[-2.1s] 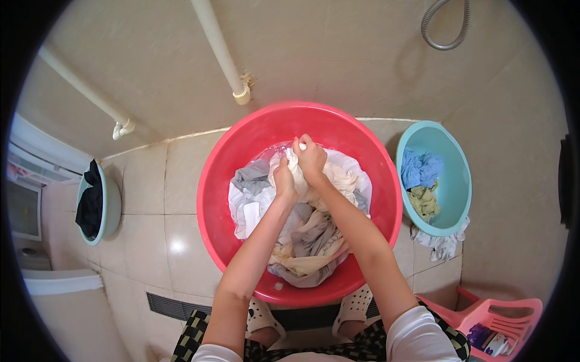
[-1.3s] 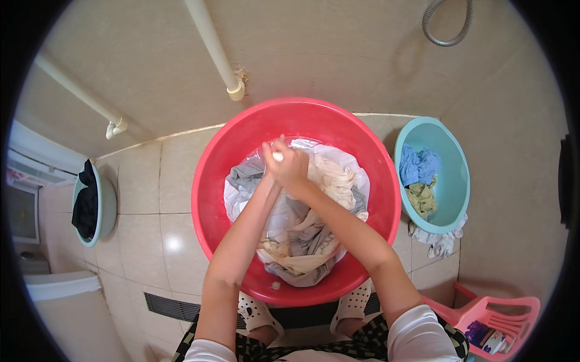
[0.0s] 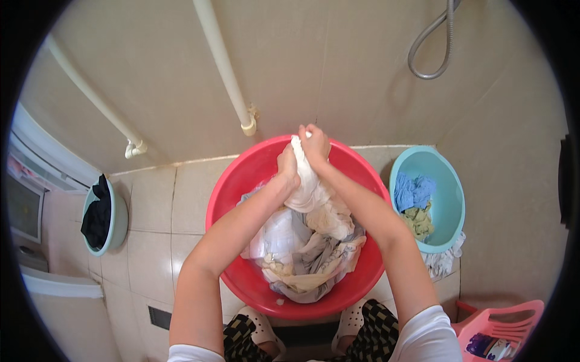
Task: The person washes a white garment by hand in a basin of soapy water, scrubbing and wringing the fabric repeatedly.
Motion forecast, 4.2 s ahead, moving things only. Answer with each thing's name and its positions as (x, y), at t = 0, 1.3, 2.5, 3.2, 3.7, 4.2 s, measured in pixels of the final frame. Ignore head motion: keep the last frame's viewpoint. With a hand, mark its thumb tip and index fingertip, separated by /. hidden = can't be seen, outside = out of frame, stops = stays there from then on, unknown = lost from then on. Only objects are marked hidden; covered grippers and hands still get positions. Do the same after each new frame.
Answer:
cream garment: (313, 192) (322, 199) (322, 197) (303, 198) (304, 200) (295, 192)
left hand: (292, 142)/(302, 141) (283, 162)/(290, 162) (280, 166)/(288, 167) (292, 176)/(303, 174) (288, 178)/(300, 174) (263, 160)/(269, 163)
right hand: (299, 128)/(303, 135) (286, 171)/(290, 177) (286, 168)/(291, 175) (298, 166)/(304, 171) (298, 168)/(304, 174) (293, 168)/(301, 161)

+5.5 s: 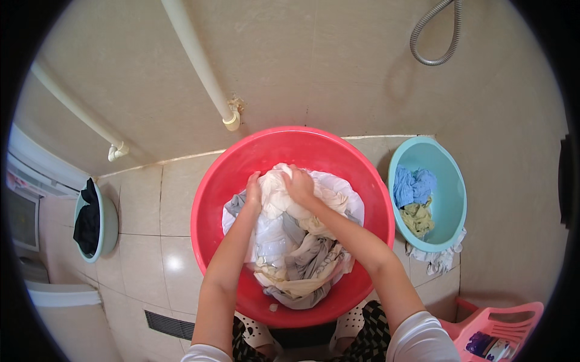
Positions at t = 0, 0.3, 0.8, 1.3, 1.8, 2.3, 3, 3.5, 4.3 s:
cream garment: (283, 192) (294, 204) (286, 195) (287, 191) (295, 203) (277, 194) (304, 210) (287, 198) (303, 205)
left hand: (251, 171)/(258, 172) (240, 180)/(253, 172) (264, 175)/(276, 171) (270, 188)/(266, 171) (244, 170)/(263, 169) (261, 175)/(274, 169) unknown
right hand: (275, 178)/(282, 170) (222, 212)/(232, 203) (281, 165)/(290, 162) (285, 181)/(289, 169) (226, 211)/(237, 201) (265, 166)/(272, 162) (236, 214)/(245, 214) (281, 169)/(288, 169) (244, 207)/(252, 207)

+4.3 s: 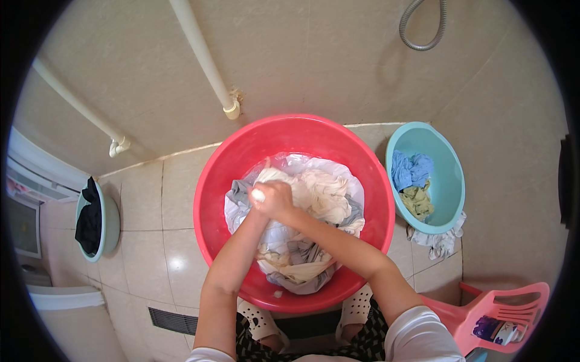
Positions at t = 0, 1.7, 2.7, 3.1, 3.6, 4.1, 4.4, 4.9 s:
cream garment: (308, 190) (309, 142) (293, 165) (303, 167) (286, 160) (277, 157) (277, 165) (279, 187)
left hand: (262, 170)/(275, 169) (297, 161)/(285, 145) (277, 166)/(278, 153) (298, 187)/(258, 151) (247, 164)/(262, 155) (269, 132)/(294, 138) (277, 146)/(292, 157) (278, 167)/(290, 179)
right hand: (250, 191)/(259, 192) (329, 136)/(327, 100) (323, 162)/(296, 152) (326, 149)/(308, 146) (305, 147)/(308, 132) (276, 174)/(274, 152) (272, 203)/(260, 190) (271, 225)/(265, 222)

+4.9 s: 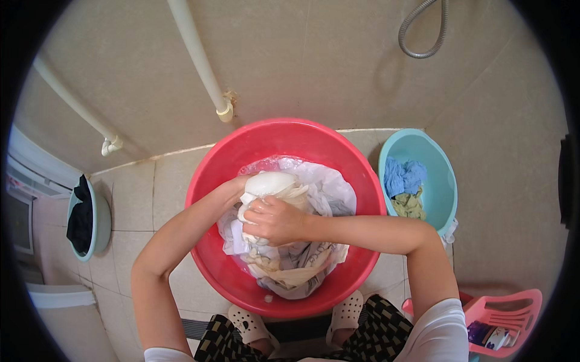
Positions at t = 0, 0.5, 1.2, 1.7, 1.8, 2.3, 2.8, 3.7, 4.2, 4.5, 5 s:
cream garment: (270, 192) (272, 199) (307, 167) (448, 167) (447, 174) (425, 194) (411, 188) (401, 193) stops
grey garment: (308, 252) (308, 252) (308, 252) (308, 252) (308, 252) (308, 252) (308, 252) (295, 220) (266, 200) (259, 176) (282, 177)
left hand: (269, 171)/(281, 183) (271, 179)/(282, 190) (275, 146)/(289, 155) (417, 142)/(408, 136) (421, 148)/(412, 141) (387, 187)/(399, 178) (384, 187)/(385, 185) (249, 179)/(250, 169) (248, 191)/(241, 192) (254, 150)/(254, 159) (255, 158)/(251, 156)
right hand: (262, 230)/(256, 227) (267, 236)/(254, 232) (310, 171)/(310, 149) (438, 171)/(445, 157) (437, 177)/(444, 165) (412, 207)/(422, 188) (388, 211)/(395, 193) (313, 186)/(315, 176) (267, 198)/(266, 175) (261, 199)/(258, 177) (281, 161)/(293, 173)

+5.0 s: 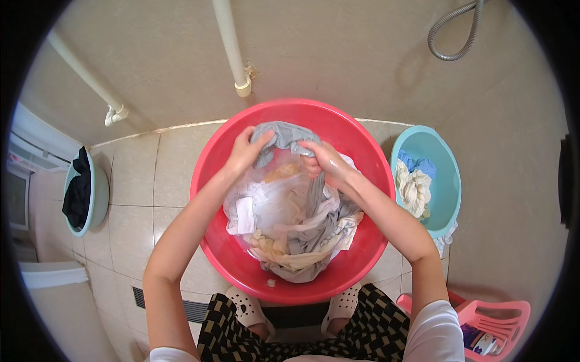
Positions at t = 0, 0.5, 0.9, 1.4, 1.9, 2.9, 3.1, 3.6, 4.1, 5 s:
grey garment: (299, 158) (307, 176) (298, 194) (325, 190) (319, 196) (354, 208) stops
white T-shirt with small black logo: (313, 217) (313, 217) (278, 208) (264, 207) (256, 164) (300, 112) (307, 144) (291, 188) (291, 181) (291, 180)
left hand: (272, 137)/(267, 135) (304, 221)/(297, 216) (290, 213)/(293, 207) (253, 191)/(264, 190) (231, 110)/(254, 117) (216, 93)/(219, 90) (241, 163)/(247, 151) (262, 236)/(257, 232) (305, 216)/(304, 209) (304, 205)/(304, 203)
right hand: (300, 142)/(311, 155) (291, 135)/(298, 144) (310, 214)/(300, 193) (359, 187)/(354, 184) (291, 184)/(275, 159) (405, 79)/(398, 72) (381, 137)/(377, 127) (349, 222)/(354, 215) (348, 187)/(348, 196) (313, 200)/(310, 206)

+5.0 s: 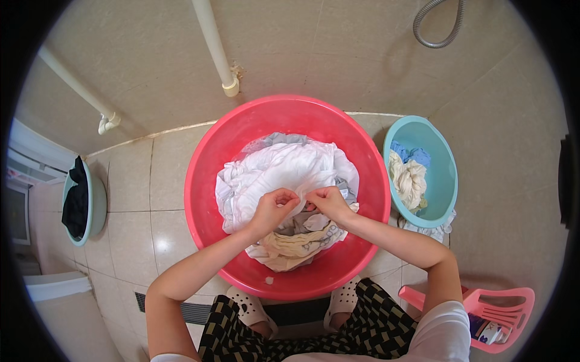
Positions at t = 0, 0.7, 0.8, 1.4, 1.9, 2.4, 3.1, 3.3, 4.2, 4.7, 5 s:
white T-shirt with small black logo: (283, 176) (290, 180) (289, 173) (286, 140) (278, 118) (289, 183) (289, 165) (294, 163) (294, 168) (296, 156) (285, 167)
left hand: (296, 201)/(297, 199) (272, 164)/(280, 169) (260, 163)/(262, 164) (165, 129)/(176, 128) (155, 119)/(171, 115) (248, 193)/(244, 177) (270, 124)/(268, 124) (274, 127)/(272, 122) (264, 146)/(263, 150) (249, 115)/(262, 122) (283, 120)/(292, 130)
right hand: (306, 195)/(303, 201) (325, 170)/(310, 171) (328, 162)/(316, 166) (400, 125)/(387, 128) (396, 79)/(376, 76) (338, 178)/(339, 166) (303, 132)/(310, 127) (306, 132)/(311, 120) (343, 156)/(340, 150) (368, 157)/(368, 151) (304, 169)/(309, 156)

